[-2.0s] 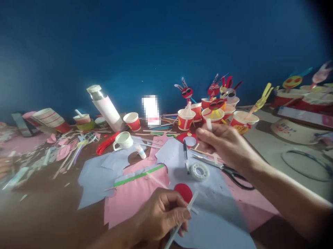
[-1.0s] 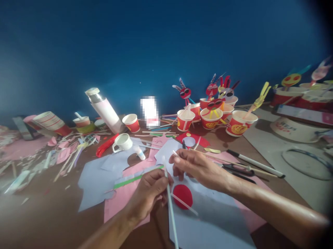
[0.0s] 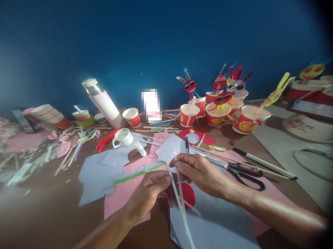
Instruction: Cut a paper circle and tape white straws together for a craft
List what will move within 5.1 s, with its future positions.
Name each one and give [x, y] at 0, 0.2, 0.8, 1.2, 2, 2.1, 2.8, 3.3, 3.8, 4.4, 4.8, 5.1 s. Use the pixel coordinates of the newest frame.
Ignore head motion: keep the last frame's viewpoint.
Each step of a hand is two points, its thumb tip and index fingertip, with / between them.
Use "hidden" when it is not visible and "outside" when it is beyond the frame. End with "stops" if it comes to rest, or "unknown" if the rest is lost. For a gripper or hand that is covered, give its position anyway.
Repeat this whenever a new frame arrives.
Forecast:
white straw: [181, 210] [176, 208] [178, 211] [177, 214] [175, 211] [176, 212] [146, 151] [155, 169] [174, 183] [170, 197] [170, 196] [165, 188]
white straw: [180, 187] [180, 201] [180, 209] [179, 207] [177, 205] [177, 206] [181, 184] [169, 169] [176, 177] [168, 199] [168, 199] [163, 190]
left hand: [173, 176]/[176, 191] [175, 177]/[178, 197] [176, 178]/[179, 194] [175, 179]/[177, 194] [178, 186]/[177, 191] [178, 185]/[176, 193] [139, 155]/[141, 152] [150, 173]/[156, 167] [155, 171]/[168, 164] [177, 181]/[180, 193] [176, 182]/[177, 195] [168, 175]/[171, 183]
right hand: [176, 161]/[183, 175] [175, 167]/[183, 180] [175, 172]/[182, 182] [174, 173]/[181, 182] [174, 172]/[176, 181] [174, 173]/[176, 180] [186, 142]/[190, 154] [186, 143]/[184, 154] [184, 146]/[188, 158] [176, 170]/[181, 183] [176, 172]/[181, 183] [178, 163]/[176, 168]

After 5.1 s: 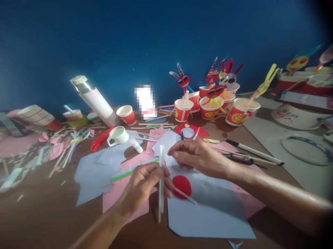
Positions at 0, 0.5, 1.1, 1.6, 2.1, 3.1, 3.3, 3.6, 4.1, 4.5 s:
white straw: [162, 181] [143, 162] [152, 187] [160, 202] [158, 198] [162, 181] [162, 181] [163, 182] [163, 196] [143, 163]
white straw: [160, 184] [144, 164] [152, 189] [161, 203] [159, 199] [163, 182] [163, 182] [165, 183] [164, 196] [144, 163]
white straw: [177, 190] [170, 186] [185, 141] [174, 175] [161, 196] [164, 183] [165, 182] [167, 183] [165, 196] [142, 163]
left hand: [164, 169]/[167, 176] [142, 150]/[147, 153] [161, 167]/[167, 170] [173, 183]/[179, 187] [173, 178]/[177, 185] [171, 170]/[175, 180] [172, 171]/[177, 184] [173, 174]/[179, 185] [171, 170]/[176, 180] [136, 149]/[140, 149]
right hand: [173, 156]/[171, 162] [179, 188]/[182, 190] [196, 142]/[188, 141] [179, 171]/[172, 175] [176, 167]/[172, 170] [170, 154]/[175, 162] [171, 152]/[176, 160] [172, 154]/[177, 161] [166, 162]/[170, 168] [165, 174]/[167, 180]

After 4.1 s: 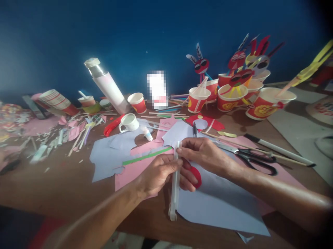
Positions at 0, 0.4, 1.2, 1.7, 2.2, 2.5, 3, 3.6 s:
white straw: [174, 181] [154, 149] [142, 143] [147, 144] [150, 145] [153, 145] [136, 143] [68, 156]
white straw: [175, 182] [155, 148] [143, 142] [148, 144] [151, 145] [153, 145] [137, 143] [70, 156]
white straw: [177, 181] [156, 148] [144, 142] [149, 144] [152, 144] [154, 145] [138, 142] [72, 154]
left hand: [184, 158]/[188, 168] [148, 135]/[152, 135] [132, 130]/[136, 129] [140, 131]/[144, 130] [151, 134]/[151, 133] [156, 135]/[155, 135] [132, 128]/[139, 129] [69, 135]/[76, 138]
right hand: [178, 149]/[182, 156] [176, 161]/[178, 167] [179, 189]/[179, 195] [183, 196]/[173, 208] [177, 205]/[168, 197] [188, 195]/[177, 191] [191, 159]/[203, 166] outside

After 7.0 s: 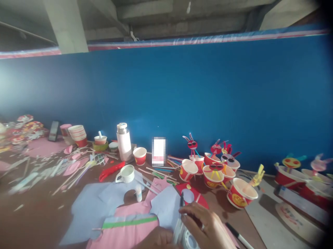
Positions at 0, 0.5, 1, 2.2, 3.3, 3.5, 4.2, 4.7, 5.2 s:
white straw: [177, 234] [173, 233] [170, 232] outside outside outside outside outside outside
white straw: [178, 234] [174, 233] [171, 232] outside outside outside outside outside outside
white straw: [179, 235] [175, 234] [172, 233] outside outside outside outside outside outside

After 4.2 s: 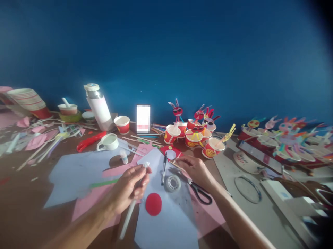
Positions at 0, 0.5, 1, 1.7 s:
white straw: [134, 201] [135, 197] [134, 204] [116, 207]
white straw: [135, 201] [136, 198] [135, 204] [117, 207]
white straw: [136, 201] [137, 198] [136, 204] [118, 208]
left hand: [148, 167]/[150, 174] [148, 168]/[150, 174] [153, 177]/[154, 187] [137, 178]/[140, 187]

